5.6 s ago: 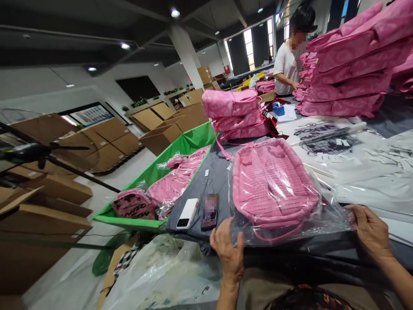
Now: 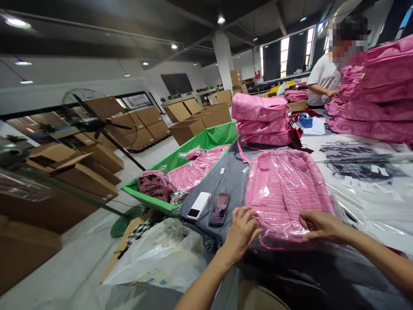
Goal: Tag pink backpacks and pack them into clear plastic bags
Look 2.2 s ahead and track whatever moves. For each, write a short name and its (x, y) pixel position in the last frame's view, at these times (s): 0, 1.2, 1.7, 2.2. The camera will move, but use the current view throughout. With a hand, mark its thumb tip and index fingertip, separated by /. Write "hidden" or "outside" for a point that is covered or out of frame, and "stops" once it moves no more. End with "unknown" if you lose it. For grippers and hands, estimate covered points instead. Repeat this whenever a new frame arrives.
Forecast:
strip of clear tape: hidden outside outside (366, 255)
right hand: (299, 241)/(310, 228) outside outside (374, 283)/(367, 284)

